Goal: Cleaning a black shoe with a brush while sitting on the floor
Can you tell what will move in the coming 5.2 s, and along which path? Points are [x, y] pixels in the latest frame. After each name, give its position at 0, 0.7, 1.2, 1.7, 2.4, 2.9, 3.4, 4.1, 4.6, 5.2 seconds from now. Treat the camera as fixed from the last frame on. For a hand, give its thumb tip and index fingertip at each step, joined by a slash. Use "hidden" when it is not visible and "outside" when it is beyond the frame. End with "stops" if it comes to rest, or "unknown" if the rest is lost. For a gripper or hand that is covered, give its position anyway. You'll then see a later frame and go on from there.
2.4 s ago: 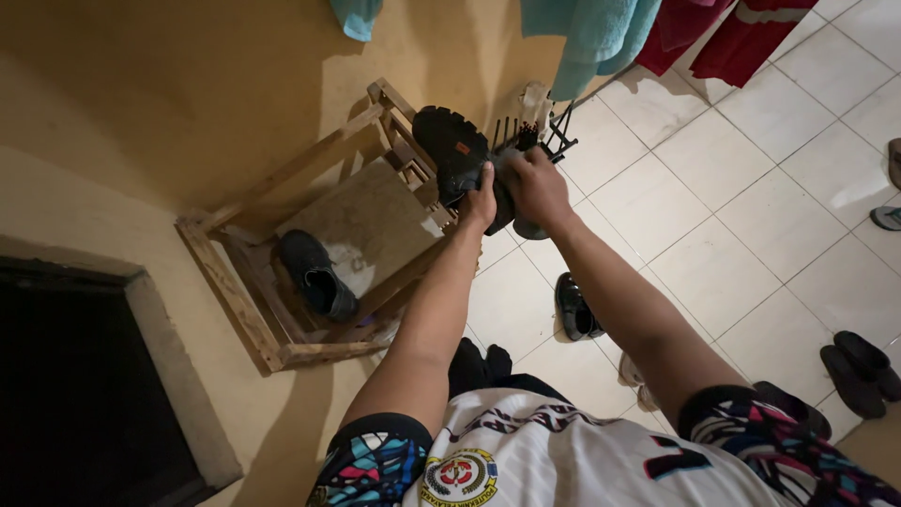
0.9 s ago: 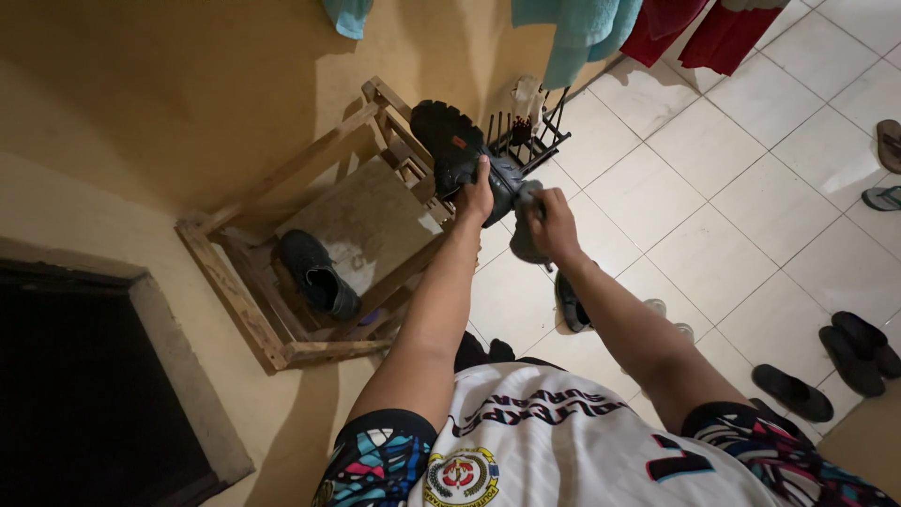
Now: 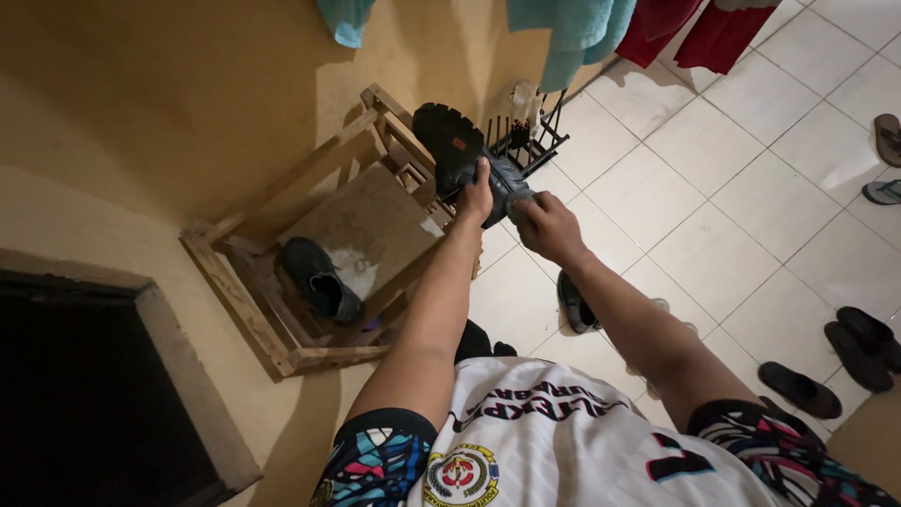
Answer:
black lace-up shoe with orange tag: [463, 159] [455, 179] [463, 197] [458, 214] [447, 234] [439, 232] [438, 232] [427, 212] [449, 226] [449, 231]
grey shoe-polishing mitt: [522, 214] [514, 206] [517, 196] [494, 216] [474, 232] [445, 233] [454, 221] [442, 244] [450, 199] [452, 196]
left hand: [484, 159]/[477, 167] [497, 181]/[505, 198] [492, 187]/[497, 187] [445, 202]/[452, 199] [435, 216]/[443, 217] [425, 214]/[440, 215] [427, 211]/[435, 205] [404, 206]/[417, 202] [442, 211]/[450, 200] [437, 211]/[448, 203]
right hand: [518, 218]/[515, 204] [514, 202]/[517, 189] [521, 181]/[528, 166] [489, 199]/[490, 184] [467, 220]/[464, 207] [446, 251]/[437, 236] [452, 209]/[448, 192] [447, 249]/[436, 223] [452, 202]/[443, 175] [452, 195]/[450, 174]

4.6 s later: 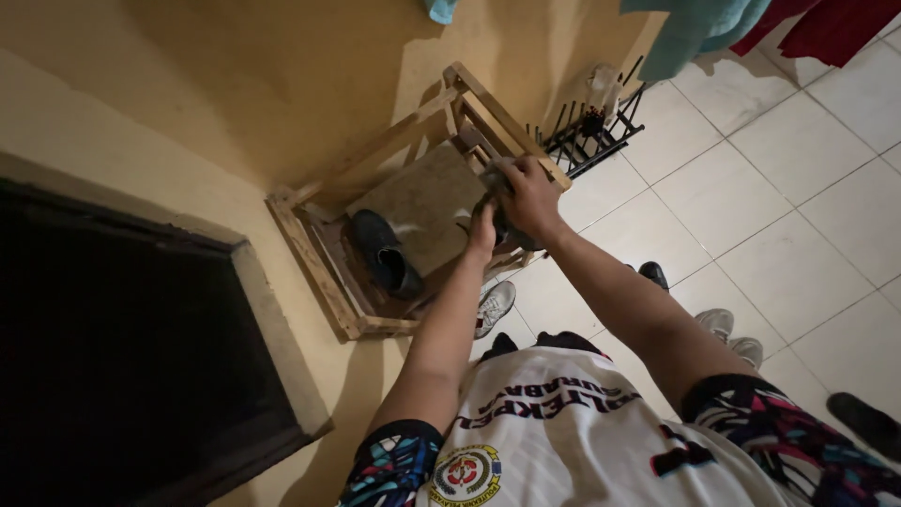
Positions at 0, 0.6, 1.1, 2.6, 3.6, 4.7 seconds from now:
black lace-up shoe with orange tag: [496, 214] [495, 219] [494, 215] [485, 212] [466, 189] [500, 173]
grey shoe-polishing mitt: [500, 187] [501, 185] [502, 180] [514, 224] [496, 188] [519, 165]
left hand: [490, 199]/[499, 188] [485, 198]/[497, 191] [485, 191]/[497, 188] [510, 218]/[501, 206] [461, 195]/[486, 177] [505, 185]/[525, 171]
right hand: [501, 191]/[496, 163] [502, 183]/[502, 162] [501, 182]/[506, 160] [512, 202]/[517, 189] [501, 206]/[492, 187] [522, 181]/[515, 156]

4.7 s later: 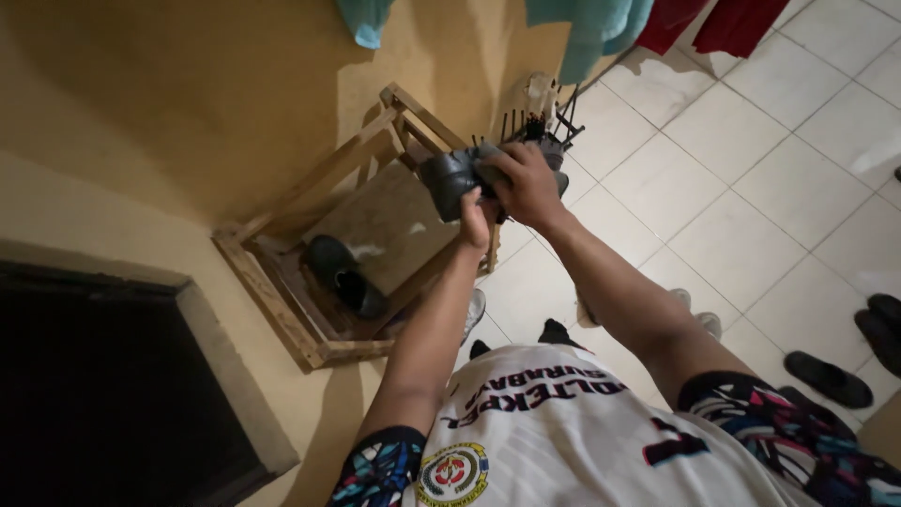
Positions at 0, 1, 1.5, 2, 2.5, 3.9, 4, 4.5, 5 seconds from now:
black lace-up shoe with orange tag: [472, 177] [480, 176] [493, 169] [488, 169] [483, 172] [489, 183] [493, 180] [498, 187] [504, 183]
grey shoe-polishing mitt: [493, 165] [486, 155] [543, 153] [512, 168] [517, 175] [530, 154] [557, 152] [518, 162] [571, 152]
left hand: [478, 188]/[496, 173] [487, 183]/[504, 165] [492, 181]/[502, 175] [492, 171]/[503, 163] [480, 172]/[496, 165] [523, 197]/[519, 175] [522, 189]/[515, 177] [542, 200]/[530, 179] [535, 198]/[533, 198]
right hand: [497, 180]/[488, 156] [489, 167]/[477, 151] [541, 171]/[539, 148] [516, 188]/[507, 166] [524, 179]/[519, 153] [529, 169]/[515, 158] [558, 157]/[545, 146] [514, 175]/[508, 165] [565, 157]/[561, 143]

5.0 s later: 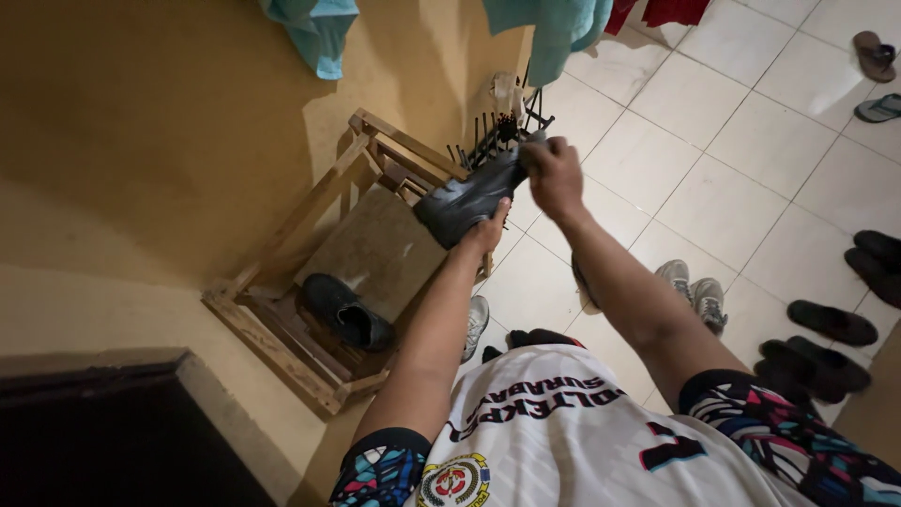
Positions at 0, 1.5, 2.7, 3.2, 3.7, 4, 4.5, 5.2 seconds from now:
grey shoe-polishing mitt: [534, 155] [507, 188] [499, 195] [496, 191] [498, 191] [501, 187] [495, 199] [496, 191]
left hand: [509, 202]/[508, 202] [450, 182]/[473, 180] [447, 176]/[458, 181] [447, 179]/[462, 188] [444, 179]/[453, 180] stops
right hand: [529, 161]/[523, 148] [497, 159]/[493, 139] [487, 161]/[485, 140] [482, 147]/[479, 135] [483, 156]/[479, 139] [505, 152]/[510, 137] [493, 175]/[499, 151] [495, 165]/[506, 143]

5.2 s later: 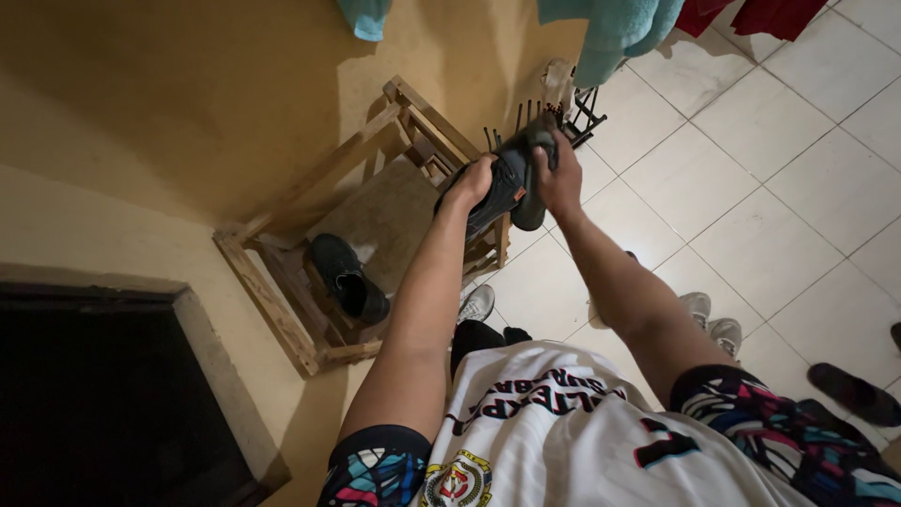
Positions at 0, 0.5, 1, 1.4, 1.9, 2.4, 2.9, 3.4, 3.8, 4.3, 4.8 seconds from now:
grey shoe-polishing mitt: [534, 176] [532, 198] [538, 173] [533, 162] [512, 154] [531, 156] [513, 181] [518, 189] [500, 202] [497, 200] [499, 211]
right hand: [537, 149]/[554, 128] [535, 193]/[544, 168] [541, 153]/[542, 133] [522, 139]/[518, 132] [511, 157]/[506, 139] [529, 141]/[529, 122] [519, 154]/[519, 141] [522, 181]/[525, 160] [500, 214]/[493, 198] [498, 205]/[498, 194] [495, 219]/[492, 204]

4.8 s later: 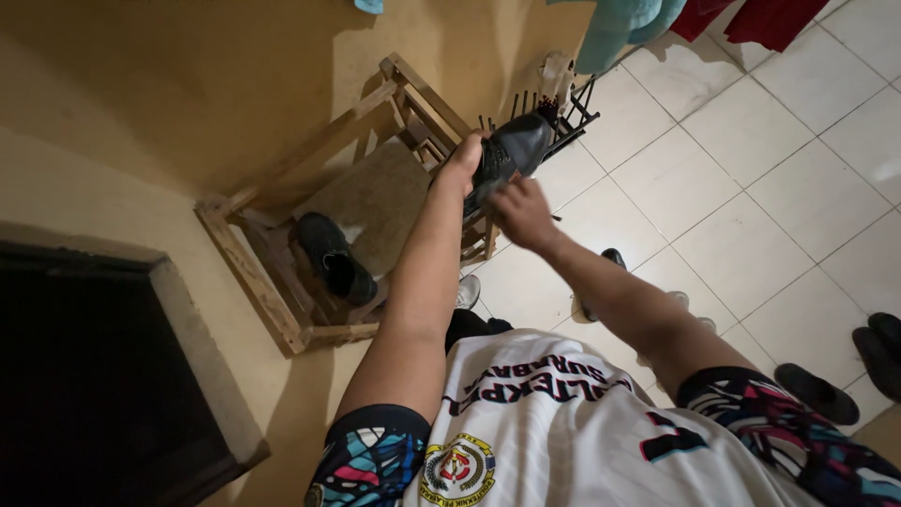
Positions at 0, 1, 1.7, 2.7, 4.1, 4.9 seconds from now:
black lace-up shoe with orange tag: [497, 161] [494, 161] [493, 161] [501, 177] [486, 187] [489, 177]
grey shoe-polishing mitt: [496, 201] [506, 229] [523, 201] [530, 138] [527, 151] [536, 140]
left hand: [487, 131]/[502, 148] [484, 133]/[500, 149] [479, 133]/[496, 147] [489, 177]/[508, 179] [517, 212]/[519, 199] [508, 193]/[510, 196]
right hand: [491, 210]/[488, 194] [498, 216]/[488, 201] [523, 191]/[516, 173] [529, 146]/[538, 127] [526, 153]/[524, 138] [535, 147]/[537, 132]

